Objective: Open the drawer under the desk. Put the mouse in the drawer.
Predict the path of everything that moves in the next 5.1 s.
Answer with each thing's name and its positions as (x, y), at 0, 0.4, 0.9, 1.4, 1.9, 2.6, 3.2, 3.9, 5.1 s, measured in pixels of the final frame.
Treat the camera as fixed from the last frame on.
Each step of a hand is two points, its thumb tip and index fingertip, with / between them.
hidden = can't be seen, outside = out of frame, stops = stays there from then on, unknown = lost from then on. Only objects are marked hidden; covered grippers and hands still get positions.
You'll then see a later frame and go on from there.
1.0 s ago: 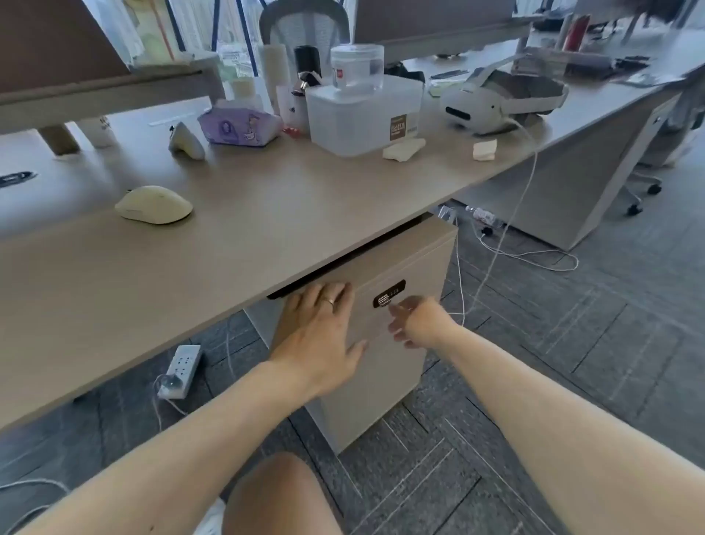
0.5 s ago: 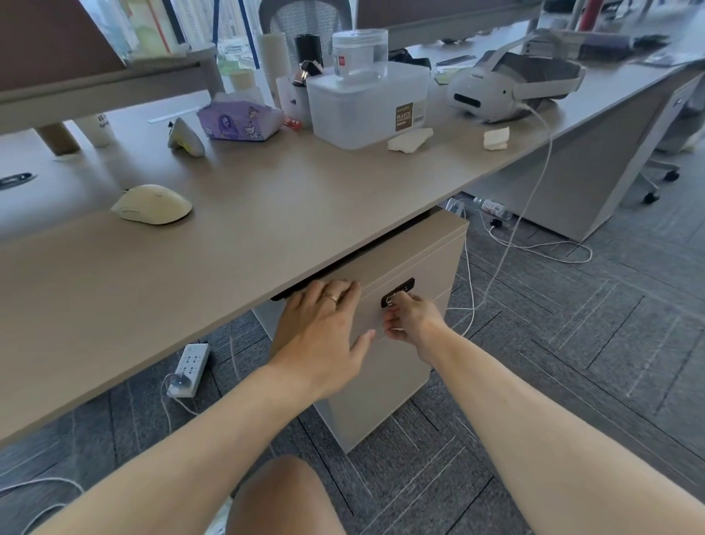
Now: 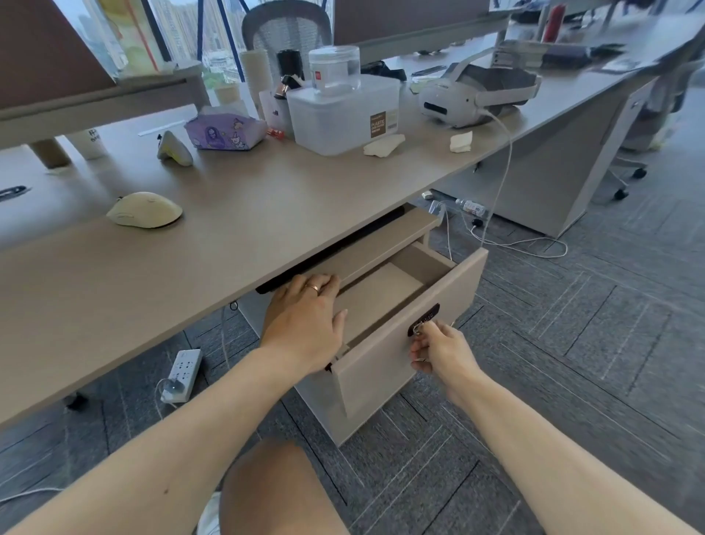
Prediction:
light wood drawer: (402, 309) (424, 338) (429, 337) (428, 332) (439, 350) stops
cream computer mouse: (144, 210) (144, 210) (144, 210) (144, 210) (144, 210) (121, 208) (124, 211) (342, 205) (399, 314)
left hand: (344, 302)/(336, 270) (383, 348)/(335, 275) (373, 372)/(335, 277) (376, 368)/(335, 278) (141, 236)/(111, 210) (80, 261)/(68, 236) (73, 258)/(66, 238) (336, 311)/(332, 269) (369, 346)/(336, 280)
right hand: (422, 329)/(415, 338) (480, 372)/(468, 383) (496, 384)/(485, 397) (499, 362)/(527, 355) (236, 229)/(261, 184) (114, 224)/(110, 193) (127, 224)/(118, 210) (343, 220)/(335, 192) (400, 326)/(389, 299)

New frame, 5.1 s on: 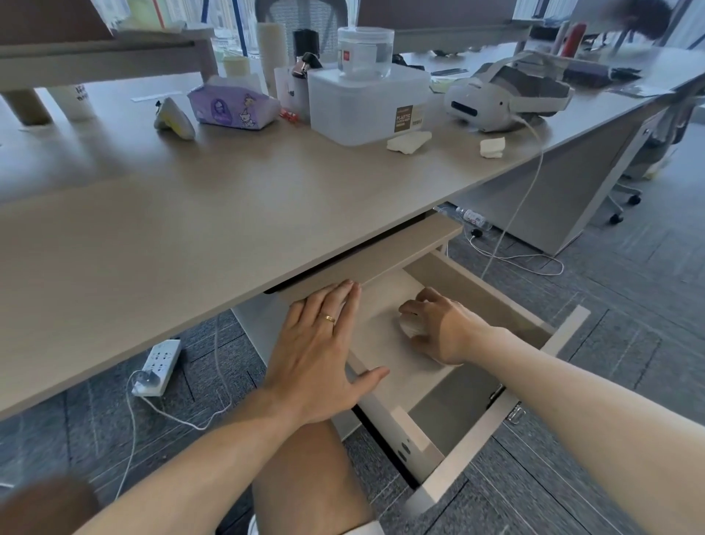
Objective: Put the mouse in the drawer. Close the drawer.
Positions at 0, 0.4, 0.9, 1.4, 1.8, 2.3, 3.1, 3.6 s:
light wood drawer: (457, 375) (457, 375) (457, 375) (457, 375) (444, 361) (437, 348) (411, 308) (408, 293)
left hand: (388, 366)/(354, 286) (389, 365)/(353, 286) (389, 365)/(353, 285) (386, 364)/(353, 287) (389, 365)/(355, 282) (414, 382)/(363, 276) (356, 335)/(354, 283) (325, 331)/(352, 290)
right hand: (414, 341)/(402, 309) (409, 349)/(404, 319) (425, 361)/(403, 318) (420, 337)/(415, 285) (499, 373)/(548, 331) (478, 346)/(513, 339) (419, 305)/(440, 288) (394, 287)/(417, 272)

